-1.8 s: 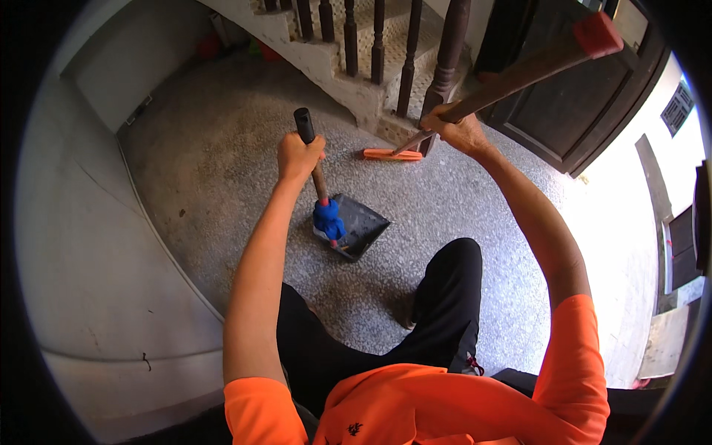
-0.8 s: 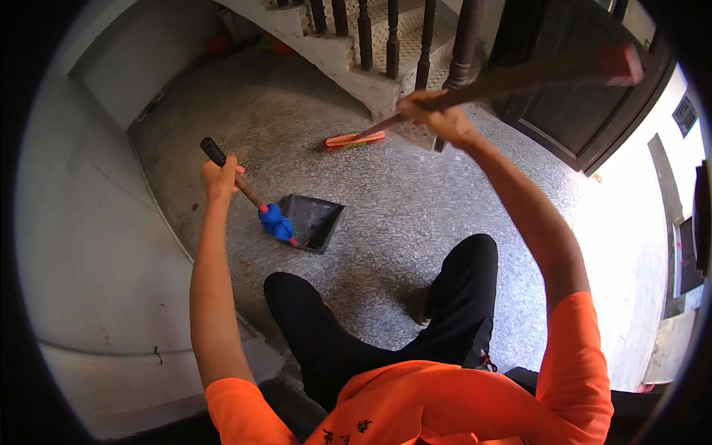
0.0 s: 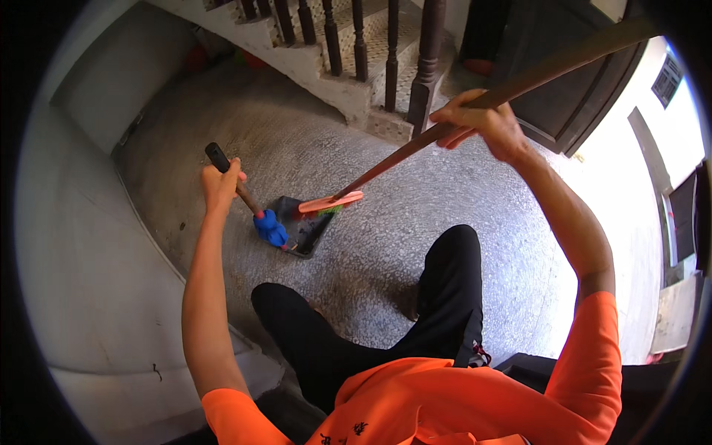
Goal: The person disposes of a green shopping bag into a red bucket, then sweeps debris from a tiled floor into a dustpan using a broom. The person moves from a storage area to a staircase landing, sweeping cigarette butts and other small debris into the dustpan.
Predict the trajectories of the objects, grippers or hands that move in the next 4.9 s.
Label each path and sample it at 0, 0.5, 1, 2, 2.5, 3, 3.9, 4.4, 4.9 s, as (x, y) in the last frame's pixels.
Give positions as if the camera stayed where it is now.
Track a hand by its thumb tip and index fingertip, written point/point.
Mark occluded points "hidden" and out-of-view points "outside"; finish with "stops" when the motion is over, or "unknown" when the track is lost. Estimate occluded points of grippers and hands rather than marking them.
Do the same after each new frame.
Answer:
orange broom with wooden handle: (332, 201) (511, 150) (510, 160) (566, 191) (577, 245) (460, 184) (375, 150) (362, 187) (398, 162)
dark long-handled dustpan with blue wrap: (294, 227) (395, 203) (400, 201) (401, 221) (396, 217) (379, 223) (330, 221) stops
left hand: (238, 159)/(239, 169) (366, 132)/(362, 142) (372, 120)/(370, 133) (338, 140)/(338, 147) (343, 133)/(343, 141) (340, 138)/(340, 151) (278, 142)/(281, 154) stops
right hand: (446, 112)/(439, 116) (554, 115)/(555, 122) (534, 133)/(534, 145) (584, 131)/(590, 147) (570, 172)/(570, 180) (428, 95)/(446, 113) (375, 99)/(390, 109) (383, 37)/(406, 51) (365, 111)/(382, 122)

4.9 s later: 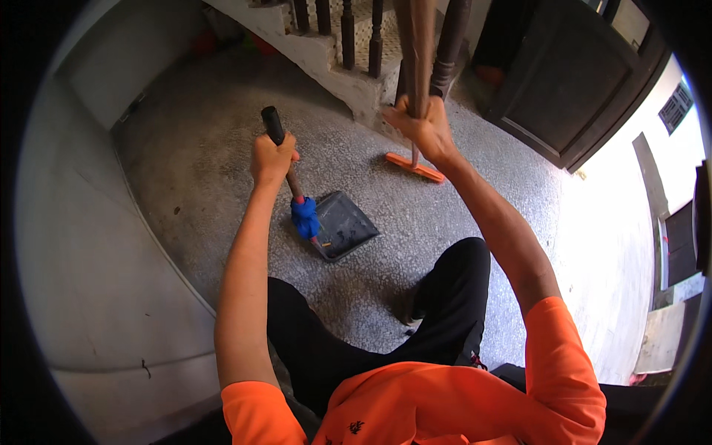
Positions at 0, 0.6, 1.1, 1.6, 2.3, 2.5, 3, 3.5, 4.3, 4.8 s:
orange broom with wooden handle: (415, 168) (381, 212) (358, 183) (394, 203) (428, 235) (378, 235) (474, 168) (442, 109) (331, 166) (328, 165)
dark long-handled dustpan with blue wrap: (333, 225) (319, 232) (308, 236) (318, 241) (331, 255) (339, 243) (333, 221) (330, 220) (311, 231) (307, 234)
left hand: (292, 135)/(292, 147) (266, 145)/(269, 159) (242, 156)/(247, 170) (256, 151)/(256, 164) (284, 151)/(282, 163) (287, 145)/(285, 159) (290, 130)/(288, 147) (285, 135)/(285, 151) (258, 145)/(260, 162) (256, 148)/(259, 165)
right hand: (386, 111)/(403, 125) (438, 60)/(455, 83) (299, 135)/(318, 138) (434, 46)/(449, 71) (401, 68)/(408, 86) (412, 34)/(421, 58) (488, 81)/(495, 98) (433, 126)/(440, 129) (438, 60)/(452, 88) (386, 130)/(402, 151)

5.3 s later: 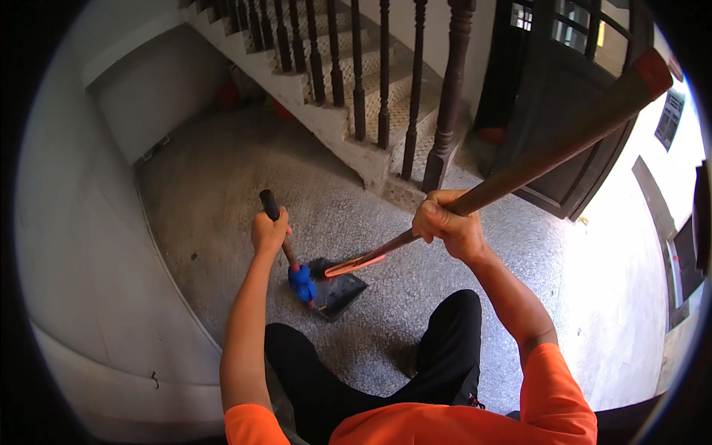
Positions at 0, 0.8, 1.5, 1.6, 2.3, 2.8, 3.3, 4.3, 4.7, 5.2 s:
orange broom with wooden handle: (354, 265) (415, 235) (360, 251) (357, 234) (366, 238) (342, 284) (270, 242) (239, 285) (194, 257) (205, 308)
dark long-handled dustpan with blue wrap: (326, 289) (340, 288) (340, 288) (340, 288) (337, 288) (329, 297) (271, 305) (253, 312) (227, 324) (228, 333)
left hand: (285, 209)/(285, 226) (311, 215)/(309, 232) (308, 215)/(307, 235) (309, 215)/(308, 234) (314, 212)/(312, 229) (289, 218)/(289, 231) (196, 250)/(203, 261) (176, 262)/(179, 275) (154, 286)/(160, 298) (157, 287)/(162, 297)
right hand: (423, 204)/(437, 226) (417, 183)/(431, 196) (415, 160)/(431, 183) (410, 162)/(424, 182) (394, 191)/(406, 204) (444, 177)/(462, 195) (315, 225)/(320, 231) (393, 220)/(383, 232) (232, 266)/(231, 265) (281, 252)/(280, 254)

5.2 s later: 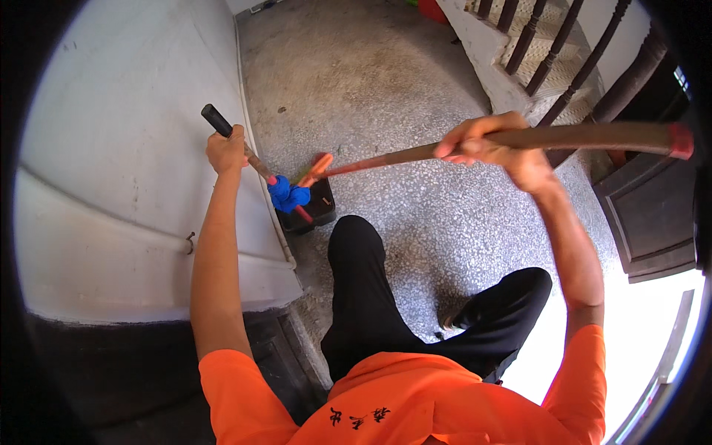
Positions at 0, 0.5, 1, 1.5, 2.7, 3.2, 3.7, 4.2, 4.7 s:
orange broom with wooden handle: (316, 172) (344, 120) (347, 175) (366, 133) (501, 132) (560, 176) (565, 179) (562, 196) (536, 186)
dark long-handled dustpan with blue wrap: (305, 204) (325, 198) (324, 203) (323, 205) (427, 185) (465, 193) (470, 196) (462, 199) (449, 199)
left hand: (239, 127)/(241, 140) (257, 125)/(260, 138) (272, 117)/(274, 130) (256, 129)/(259, 144) (399, 95)/(393, 109) (468, 109)/(458, 121) (477, 69)/(475, 80) (469, 82)/(458, 81) (454, 82)/(447, 83)
right hand: (464, 150)/(454, 151) (531, 129)/(523, 130) (524, 188)/(521, 192) (578, 157)/(567, 155) (666, 177)/(653, 175) (614, 155)/(608, 159) (613, 160)/(608, 163) (609, 150)/(605, 162) (639, 150)/(632, 154)

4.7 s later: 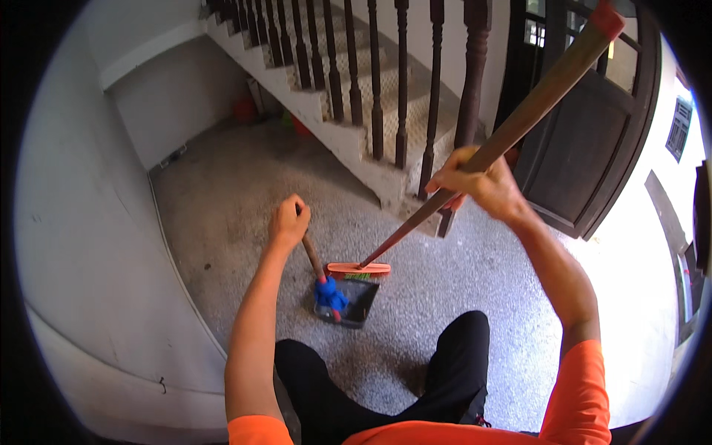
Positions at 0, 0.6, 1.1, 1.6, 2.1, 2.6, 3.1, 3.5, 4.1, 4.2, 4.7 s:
orange broom with wooden handle: (359, 268) (399, 250) (416, 295) (396, 291) (438, 259) (477, 274) (372, 313) (383, 250) (356, 305) (354, 308) (310, 251)
dark long-handled dustpan with blue wrap: (344, 299) (356, 300) (358, 300) (354, 297) (351, 298) (352, 306) (348, 305) (337, 310) (334, 309) (334, 309) (303, 314)
left hand: (308, 208)/(304, 211) (303, 207)/(299, 212) (300, 204)/(296, 209) (299, 205)/(295, 211) (303, 212)/(301, 200) (307, 220)/(312, 213) (303, 219)/(306, 213) (283, 221)/(286, 222) (284, 221)/(284, 217) (284, 223)/(284, 217) (234, 235)/(237, 239)
right hand: (440, 177)/(441, 183) (390, 212)/(401, 215) (402, 194)/(408, 203) (394, 229)/(395, 233) (490, 194)/(494, 199) (471, 215)/(484, 224) (420, 211)/(423, 219) (422, 197)/(424, 200) (403, 239)/(406, 243) (409, 233)/(411, 237) (361, 241)/(358, 235)

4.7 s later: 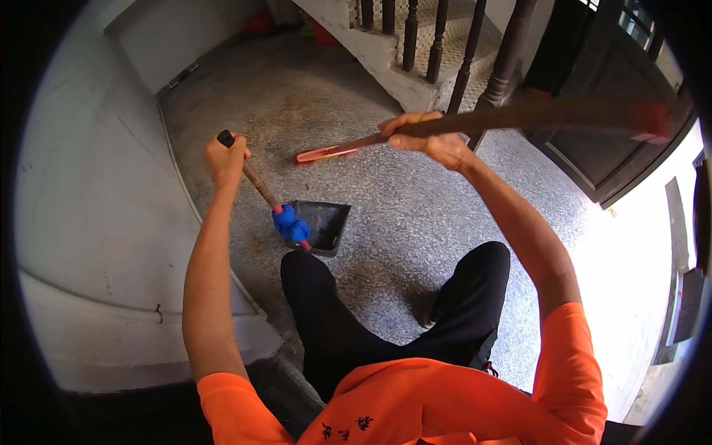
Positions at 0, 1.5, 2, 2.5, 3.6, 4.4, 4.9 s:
orange broom with wooden handle: (327, 152) (397, 156) (425, 157) (371, 221) (378, 214) (426, 185) (403, 212)
dark long-handled dustpan with blue wrap: (313, 227) (338, 230) (345, 229) (341, 234) (346, 227) (373, 223) (375, 227)
left hand: (239, 139)/(242, 143) (280, 133)/(283, 147) (291, 132)/(293, 145) (288, 132)/(291, 147) (301, 119)/(299, 128) (364, 117)/(363, 131) (362, 120)/(360, 127)
right hand: (389, 144)/(384, 138) (495, 128)/(489, 126) (465, 138)/(465, 138) (461, 167)/(455, 169) (476, 125)/(464, 128) (458, 135)/(453, 144) (451, 119)/(447, 131)

